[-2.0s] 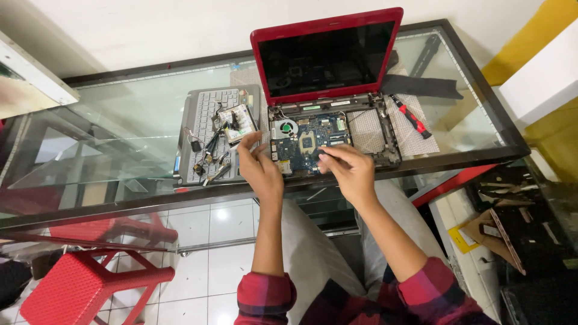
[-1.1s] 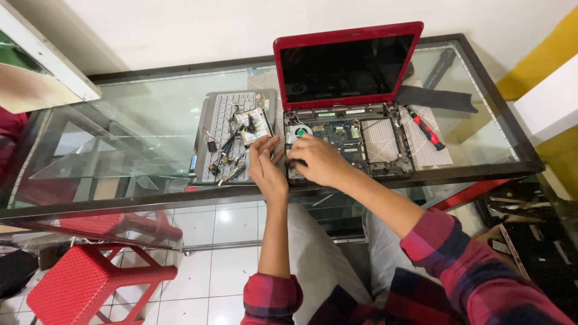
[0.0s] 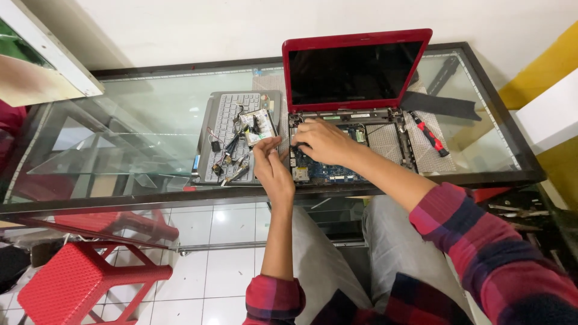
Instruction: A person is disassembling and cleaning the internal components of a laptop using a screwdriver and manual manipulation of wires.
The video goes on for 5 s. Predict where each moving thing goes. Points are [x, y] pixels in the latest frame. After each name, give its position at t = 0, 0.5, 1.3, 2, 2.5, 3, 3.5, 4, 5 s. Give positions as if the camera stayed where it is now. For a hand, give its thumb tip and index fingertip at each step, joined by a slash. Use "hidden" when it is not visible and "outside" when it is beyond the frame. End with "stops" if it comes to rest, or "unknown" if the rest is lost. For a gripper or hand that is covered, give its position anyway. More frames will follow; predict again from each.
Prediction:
small black brush: [302, 144] [299, 116] hidden hidden hidden hidden hidden hidden [451, 124]
left hand: [270, 152]/[273, 141] [292, 153]/[301, 147] [297, 153]/[305, 152] [297, 152]/[308, 151] stops
right hand: [301, 146]/[297, 146] [297, 118]/[296, 116] [300, 120]/[301, 122] [332, 120]/[333, 123] [330, 120]/[330, 122] [370, 119]/[371, 121] [359, 118]/[355, 119] [398, 112]/[395, 111] [452, 130]/[459, 125]

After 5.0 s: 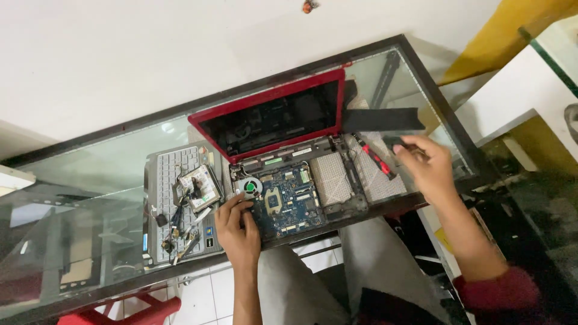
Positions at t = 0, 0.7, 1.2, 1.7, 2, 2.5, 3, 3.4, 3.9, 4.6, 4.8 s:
small black brush: [394, 143] [405, 157] [401, 159] [401, 159] [401, 159] [390, 162] [321, 171] [323, 167] [316, 156] [308, 155] [313, 151]
left hand: [241, 211]/[253, 206] [356, 188]/[341, 179] [324, 179]/[321, 176] [278, 170]/[282, 166] [271, 178]/[270, 177] [253, 191]/[254, 186] stops
right hand: [395, 150]/[402, 141] [405, 159]/[406, 155] [402, 162]/[403, 157] [401, 161]/[403, 158] [402, 161]/[404, 157] [391, 167]/[378, 151] [314, 176]/[310, 174] [313, 173]/[313, 171] [307, 159]/[309, 157] [302, 158]/[306, 156] [306, 156]/[311, 153]

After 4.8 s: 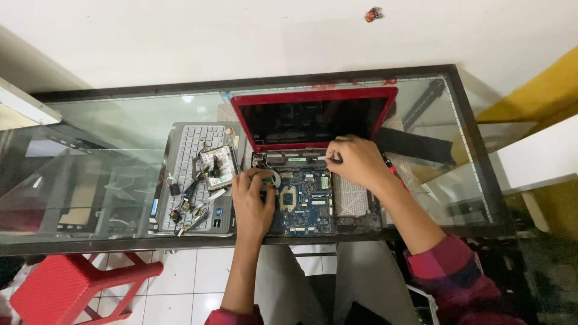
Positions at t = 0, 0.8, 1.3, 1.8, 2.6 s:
small black brush: [336, 159] [331, 157] [332, 161] [328, 162] [384, 193]
right hand: [328, 163]/[333, 160] [322, 162]/[325, 160] [319, 164]/[320, 159] [318, 162]/[319, 161] [365, 182]/[364, 189]

